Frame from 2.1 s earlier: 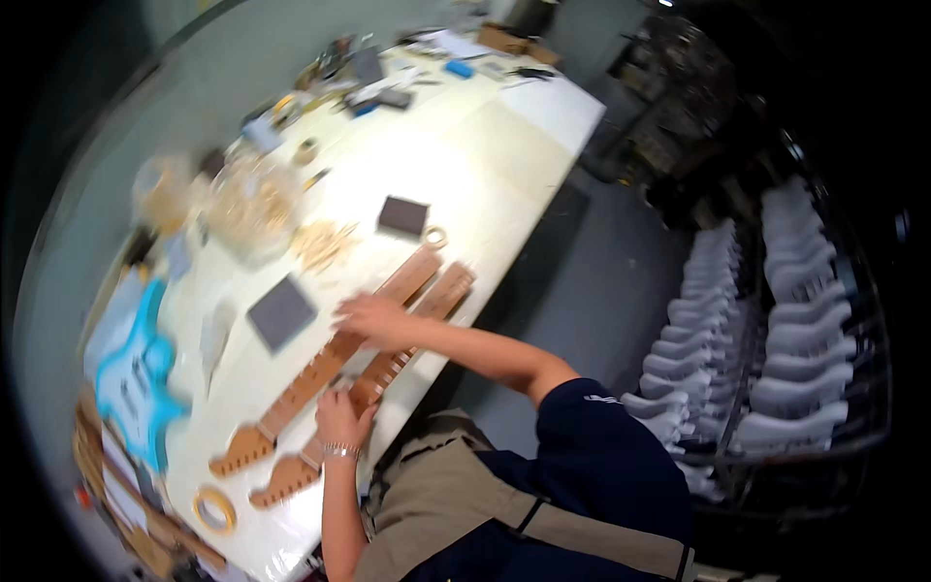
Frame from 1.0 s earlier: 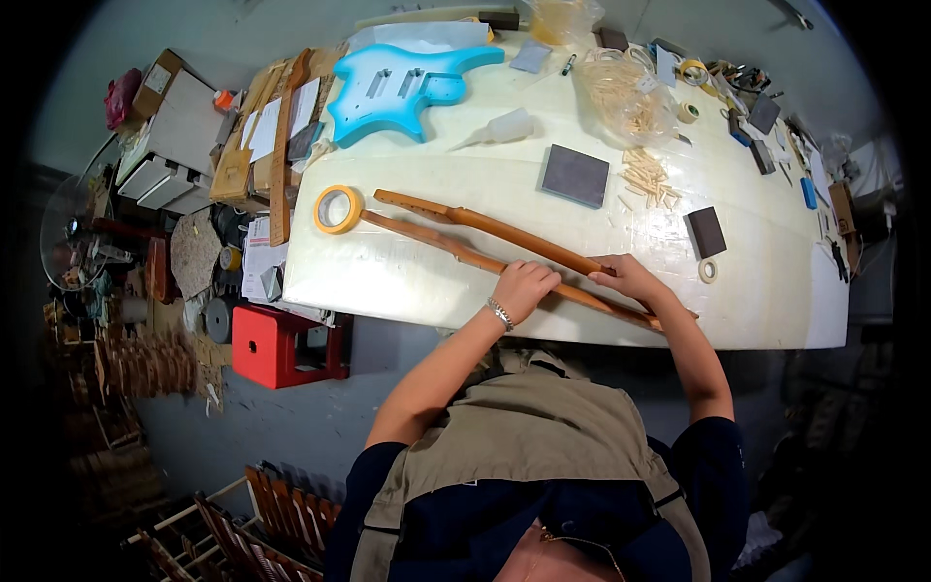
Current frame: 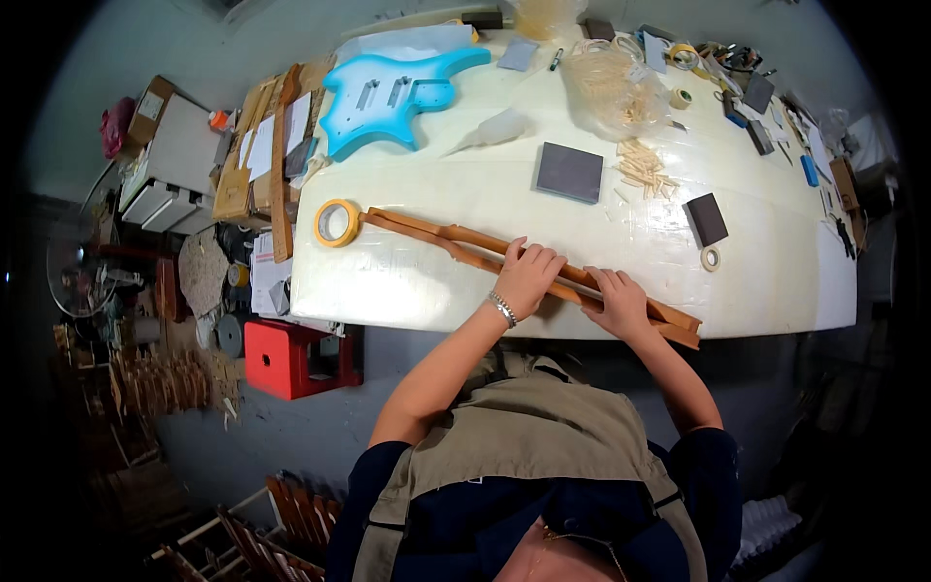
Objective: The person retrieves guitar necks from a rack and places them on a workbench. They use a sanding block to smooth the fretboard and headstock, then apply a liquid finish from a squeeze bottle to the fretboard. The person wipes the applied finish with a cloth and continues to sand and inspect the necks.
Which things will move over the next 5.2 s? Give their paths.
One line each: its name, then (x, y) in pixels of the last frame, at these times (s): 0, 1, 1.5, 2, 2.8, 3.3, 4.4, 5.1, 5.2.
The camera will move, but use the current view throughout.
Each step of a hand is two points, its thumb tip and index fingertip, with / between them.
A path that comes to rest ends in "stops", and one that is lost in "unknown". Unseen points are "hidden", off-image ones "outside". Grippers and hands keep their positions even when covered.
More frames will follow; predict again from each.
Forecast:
wooden guitar neck: (535, 259) outside outside outside outside stops
wooden guitar neck: (531, 281) outside outside outside outside stops
left hand: (544, 279)/(563, 260) (489, 544)/(510, 554) outside outside outside outside outside outside outside
right hand: (589, 308)/(589, 268) outside outside outside outside outside outside outside outside

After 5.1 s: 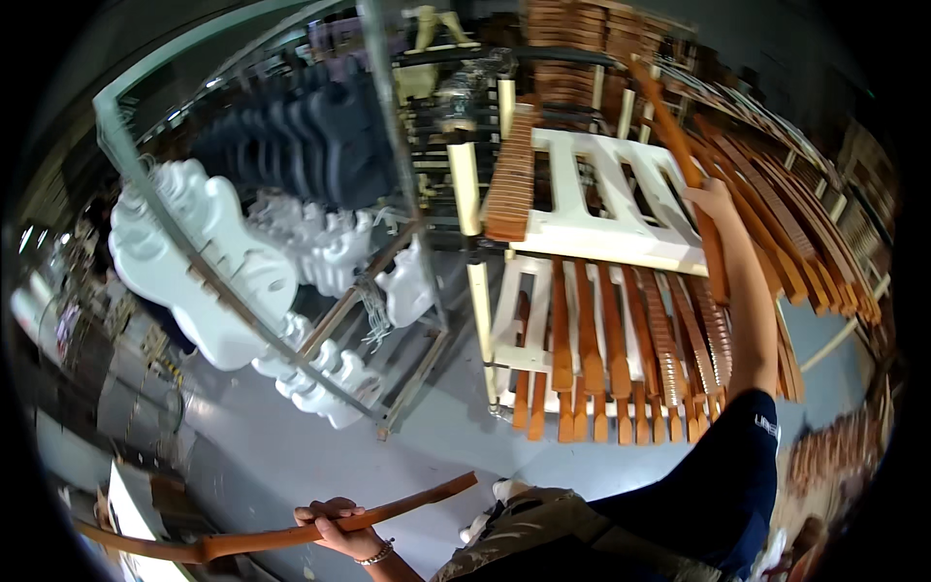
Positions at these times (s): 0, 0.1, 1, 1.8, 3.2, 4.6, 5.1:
wooden guitar neck: (291, 535) (280, 569) hidden outside hidden hidden hidden
wooden guitar neck: (692, 182) (699, 169) outside outside stops
left hand: (314, 512)/(319, 511) (306, 545)/(310, 539) unknown
right hand: (685, 194)/(693, 192) (690, 182)/(688, 176) outside outside outside outside outside

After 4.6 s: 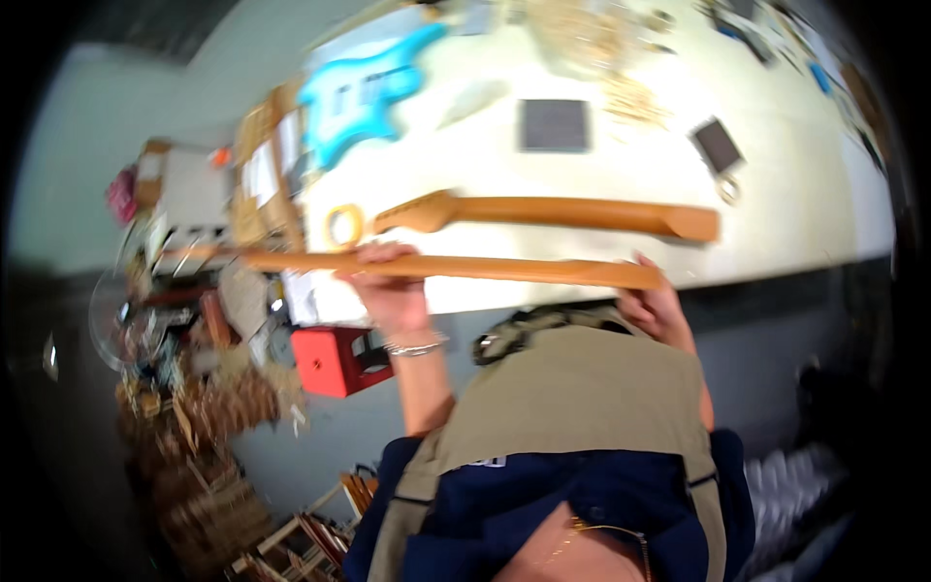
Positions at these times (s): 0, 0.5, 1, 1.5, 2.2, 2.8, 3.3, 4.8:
wooden guitar neck: (429, 266) (397, 250) (438, 263) (397, 210) (435, 232) (498, 273) (534, 267) (626, 278)
wooden guitar neck: (553, 212) (553, 212) (553, 212) (553, 212) (553, 212) (553, 212) (553, 212) (559, 248)
left hand: (327, 278)/(346, 253) (423, 279)/(449, 244) (299, 288)/(332, 212) (462, 282)/(504, 214) (387, 295)/(426, 209) (408, 279)/(444, 241) (451, 267)/(464, 270) (451, 235)/(429, 198)
right hand: (639, 252)/(618, 273) (657, 262)/(640, 283) (673, 276)/(645, 278) (640, 257)/(608, 258) (648, 268)/(621, 273) (684, 264)/(665, 272) (668, 238)/(673, 238) (677, 310)/(713, 263)

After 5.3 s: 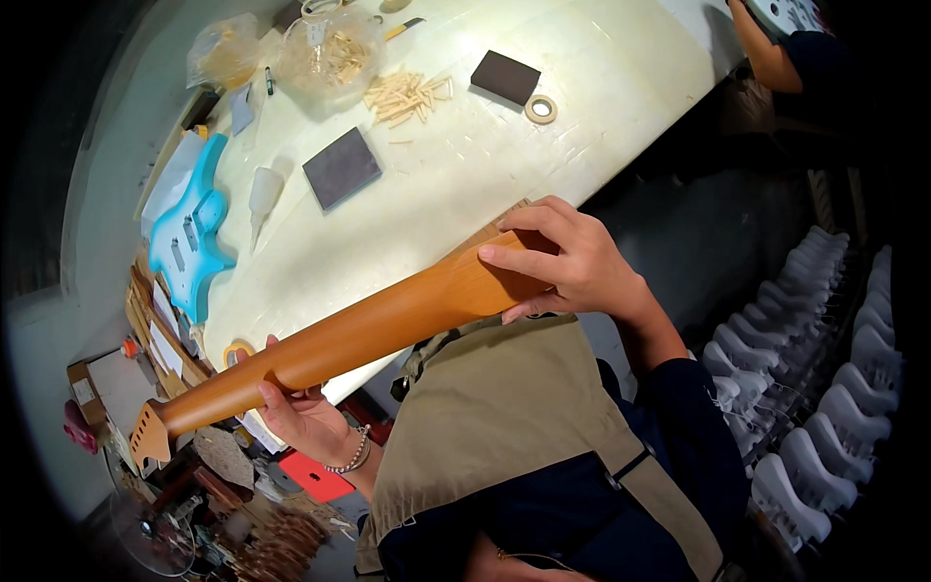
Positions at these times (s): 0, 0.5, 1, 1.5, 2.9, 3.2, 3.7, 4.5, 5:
wooden guitar neck: (349, 338) (326, 328) (328, 339) (281, 325) (242, 301) (241, 310) (257, 328) (216, 348) (216, 361)
small roll of masking tape: (541, 109) (541, 109) (541, 109) (538, 110) (380, 230) (373, 228) (390, 216) (320, 189) (304, 175)
short strip of masking tape: hidden hidden hidden hidden hidden hidden (370, 247) (321, 285) (299, 257)
left hand: (255, 387)/(236, 355) (237, 386)/(219, 359) (231, 415)/(223, 399) (208, 364)/(190, 348) (382, 260)/(354, 263) (369, 266)/(347, 253) (367, 263)/(354, 269) (306, 293)/(303, 297) (294, 296)/(279, 284)
right hand: (509, 307)/(487, 252) (463, 295)/(477, 197) (450, 271)/(463, 200) (532, 126)/(545, 114) (413, 261)/(401, 243) (404, 263)/(395, 242) (392, 229)/(387, 223) (348, 282)/(328, 240) (319, 251)/(322, 238)

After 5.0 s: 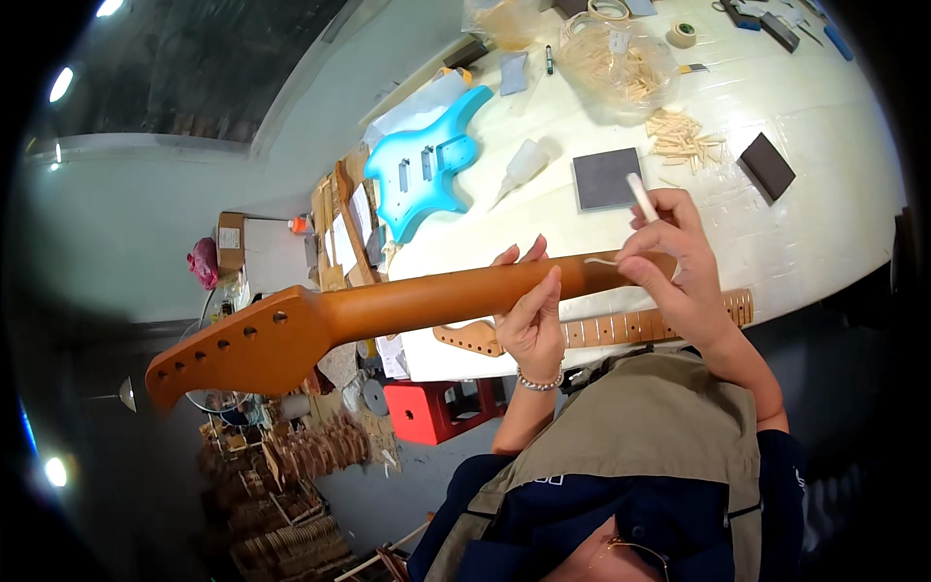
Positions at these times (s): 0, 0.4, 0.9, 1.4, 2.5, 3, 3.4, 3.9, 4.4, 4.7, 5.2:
wooden guitar neck: (444, 298) (438, 297) (422, 305) (460, 271) (439, 278) (504, 270) (539, 270) (544, 270) (541, 264) (564, 254) (635, 208)
small roll of masking tape: (642, 199) (503, 217) (550, 195) (598, 266) (619, 211) (726, 218) (721, 199) (712, 184) (745, 203) (759, 233) (769, 235)
short strip of masking tape: (599, 262) (462, 311) (462, 306) (485, 270) (462, 273) (403, 289) (404, 294) (404, 296) (406, 288) (426, 272) (518, 186)
short strip of masking tape: hidden hidden hidden hidden (577, 274) (684, 248) (666, 255) (667, 251) (747, 265) (762, 257) (781, 231)
left hand: (558, 284)/(556, 269) (554, 285)/(555, 282) (556, 285)/(562, 279) (584, 278)/(562, 248) (567, 263)/(564, 265) (454, 272)/(411, 253) (431, 281)/(396, 262) (433, 282)/(397, 263) (435, 271)/(402, 254) (449, 258)/(422, 237) (550, 196)/(465, 172)
right hand: (621, 267)/(626, 257) (485, 309)/(494, 293) (533, 242)/(542, 198) (610, 301)/(601, 267) (603, 278)/(603, 246) (697, 252)/(701, 246) (676, 252)/(684, 249) (654, 248)/(682, 235) (726, 210)/(739, 191) (756, 240)/(765, 212) (777, 223)/(748, 229)

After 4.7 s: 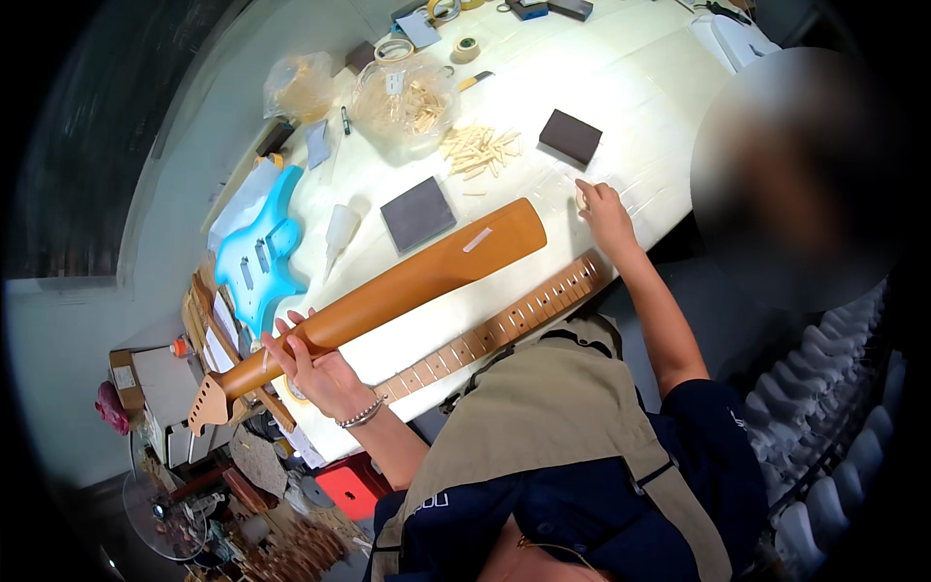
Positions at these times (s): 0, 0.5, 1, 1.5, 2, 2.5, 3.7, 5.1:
wooden guitar neck: (371, 303) (393, 242) (393, 230) (398, 272) (309, 311) (315, 281) outside outside
short strip of masking tape: (266, 359) (284, 266) (286, 250) (300, 291) (312, 320) (324, 276) outside outside
short strip of masking tape: (477, 239) (559, 193) (574, 192) (568, 211) (562, 226) (558, 238) (816, 55) hidden
left hand: (289, 339)/(263, 328) (344, 255)/(270, 261) (351, 239)/(274, 260) (323, 300)/(282, 281) (388, 287)/(319, 267) (358, 298)/(330, 261) (531, 328)/(545, 232) (563, 401)/(601, 372)
right hand: (581, 208)/(581, 179) (590, 184)/(562, 203) (602, 190)/(570, 192) (557, 246)/(557, 217) (568, 243)/(570, 212) (598, 210)/(571, 217) (497, 283)/(475, 290) (493, 322)/(489, 339)

